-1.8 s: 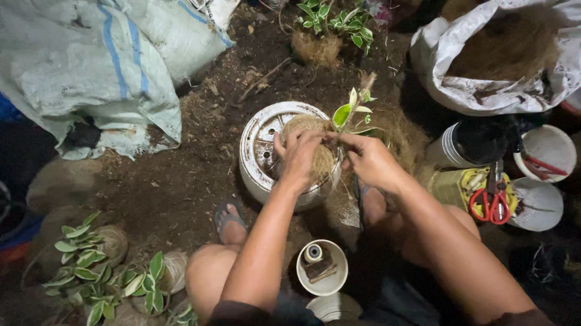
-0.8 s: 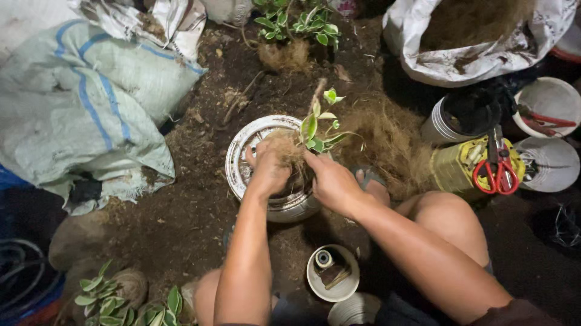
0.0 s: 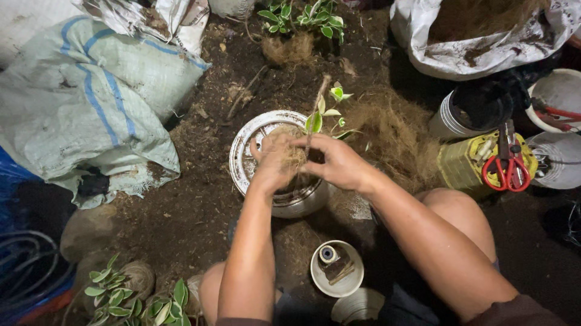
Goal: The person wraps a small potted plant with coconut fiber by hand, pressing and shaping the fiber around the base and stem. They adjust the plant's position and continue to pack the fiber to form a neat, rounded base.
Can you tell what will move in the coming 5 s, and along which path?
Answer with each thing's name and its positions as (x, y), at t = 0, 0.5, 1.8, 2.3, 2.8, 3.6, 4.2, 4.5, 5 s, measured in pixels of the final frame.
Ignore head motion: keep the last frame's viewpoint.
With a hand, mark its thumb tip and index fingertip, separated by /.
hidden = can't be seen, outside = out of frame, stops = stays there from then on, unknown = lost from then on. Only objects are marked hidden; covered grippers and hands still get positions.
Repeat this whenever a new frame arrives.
left hand: (287, 135)/(296, 136) (304, 157)/(303, 148) (288, 158)/(291, 147) (290, 159)/(289, 151) (290, 158)/(288, 152) (299, 163)/(289, 156) (287, 166)/(288, 161) stops
right hand: (303, 169)/(293, 144) (311, 146)/(319, 139) (310, 154)/(306, 138) (309, 176)/(302, 160) (306, 164)/(308, 152) (310, 157)/(312, 153) (313, 162)/(316, 158) (308, 162)/(312, 161) (306, 168)/(311, 170)

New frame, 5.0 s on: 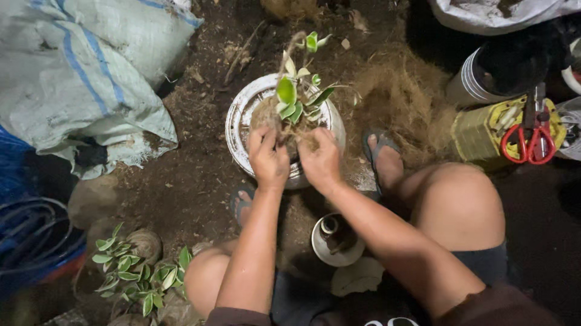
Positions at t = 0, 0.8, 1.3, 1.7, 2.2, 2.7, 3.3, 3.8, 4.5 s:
variegated plant in coconut fiber ball with twine loop: (283, 123) (288, 127) (285, 130) (286, 128) (285, 127) (281, 125) (273, 118) (274, 119) (270, 113)
left hand: (279, 141)/(276, 130) (278, 140)/(271, 131) (268, 141)/(264, 135) (266, 140)/(266, 134) (283, 139)/(274, 128) (274, 129)/(264, 130) (263, 122)/(257, 122) (270, 130)/(250, 112) (282, 123)/(259, 98)
right hand: (300, 140)/(305, 142) (300, 139)/(303, 127) (295, 131)/(301, 129) (297, 133)/(304, 133) (292, 137)/(301, 141) (304, 145)/(303, 126) (273, 146)/(295, 102) (278, 148)/(299, 101) (297, 116)/(289, 112)

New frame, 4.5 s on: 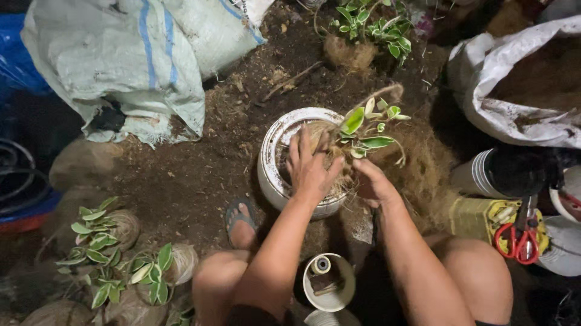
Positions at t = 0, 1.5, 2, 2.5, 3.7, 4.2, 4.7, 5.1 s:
variegated plant in coconut fiber ball with twine loop: (330, 149) (343, 152) (339, 154) (367, 148) (343, 141) (339, 146) stops
tuft of brown coconut fiber: hidden (465, 205) (455, 181) outside (536, 157) (418, 176) (357, 157) (354, 152)
left hand: (342, 162)/(328, 134) (342, 159)/(325, 132) (340, 159)/(320, 139) (373, 163)/(358, 127) (358, 154)/(336, 122) (354, 159)/(333, 127) (343, 169)/(334, 131) (339, 158)/(336, 132)
right hand: (355, 161)/(343, 154) (456, 203)/(458, 203) (451, 176)/(458, 173) outside (536, 160)/(535, 146) (417, 184)/(417, 164) (366, 169)/(376, 136) (345, 154)/(349, 146)

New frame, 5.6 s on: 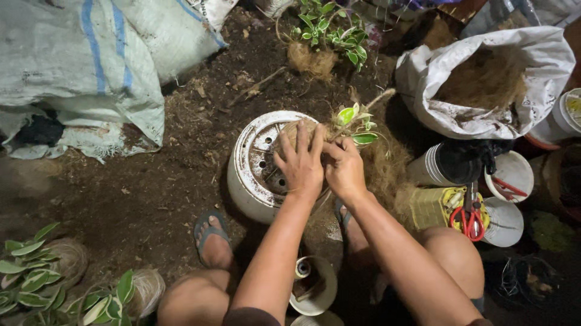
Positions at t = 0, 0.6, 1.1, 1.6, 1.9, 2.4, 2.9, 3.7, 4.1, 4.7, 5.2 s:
variegated plant in coconut fiber ball with twine loop: (314, 141) (323, 142) (323, 143) (327, 146) (327, 149) (328, 147) (331, 153) (323, 160) (321, 152) (318, 149) (333, 150)
thin binding thread: hidden hidden hidden hidden hidden hidden hidden (300, 259) (307, 232) (436, 180) (486, 197)
left hand: (318, 154)/(321, 125) (328, 164)/(317, 128) (328, 163)/(316, 130) (329, 167)/(319, 129) (332, 165)/(318, 131) (332, 155)/(319, 126) (334, 156)/(319, 126) (323, 161)/(307, 132) (323, 153)/(308, 126) (319, 146)/(306, 131) (341, 155)/(327, 132)
right hand: (330, 159)/(321, 144) (339, 163)/(335, 149) (336, 153)/(338, 153) (333, 152)/(334, 160) (332, 154)/(332, 161) (333, 162)/(334, 165) (328, 166)/(331, 165) (357, 184)/(358, 176) (292, 235)/(295, 231) (472, 195)/(474, 197) (465, 231)/(455, 224)

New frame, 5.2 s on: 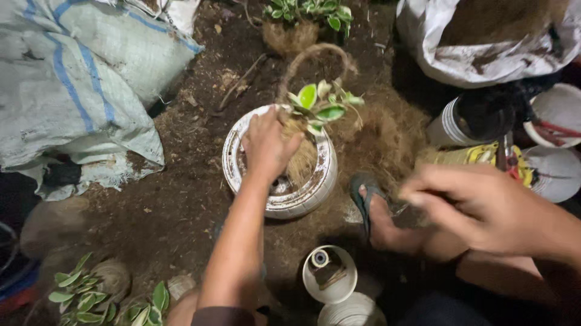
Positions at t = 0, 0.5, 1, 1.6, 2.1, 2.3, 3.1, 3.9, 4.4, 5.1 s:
variegated plant in coconut fiber ball with twine loop: (294, 136) (294, 133) (299, 136) (294, 134) (295, 134) (296, 137) (289, 121) stops
thin binding thread: (381, 186) (270, 38) (243, 38) (247, 49) (300, 88) (318, 101) (362, 133) (326, 114) (360, 117) (365, 168)
left hand: (302, 139)/(285, 117) (316, 147)/(301, 123) (318, 153)/(306, 132) (318, 156)/(301, 114) (309, 156)/(299, 117) (306, 154)/(296, 119) (289, 119)/(272, 96) stops
right hand: (420, 208)/(410, 201) (314, 30)/(294, 18) (287, 37)/(263, 27) (276, 52)/(261, 42) (449, 73)/(460, 65) (476, 14)/(478, 11) (382, 133)/(382, 130) (335, 114)/(330, 116) (379, 121)/(381, 117) (398, 182)/(389, 184)

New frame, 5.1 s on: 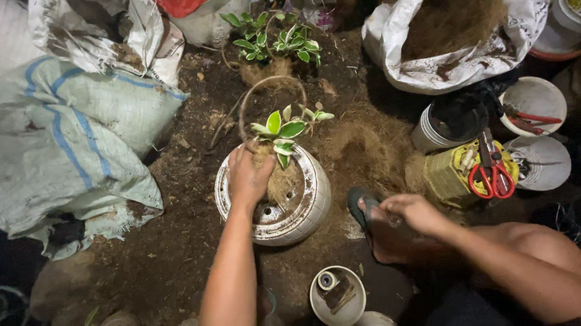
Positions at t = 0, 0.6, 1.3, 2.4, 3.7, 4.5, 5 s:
thin binding thread: (350, 197) (314, 226) (325, 163) (324, 175) (316, 190) (298, 197) (290, 191)
left hand: (271, 160)/(255, 145) (287, 154)/(261, 140) (288, 155)/(262, 140) (283, 162)/(268, 152) (283, 167)/(270, 157) (299, 165)/(278, 153) (293, 174)/(292, 155)
right hand: (387, 204)/(380, 206) (345, 260)/(329, 244) (333, 158)/(341, 150) (335, 170)/(341, 172) (323, 187)/(328, 187) (315, 220)/(301, 200) (303, 209)/(296, 200)

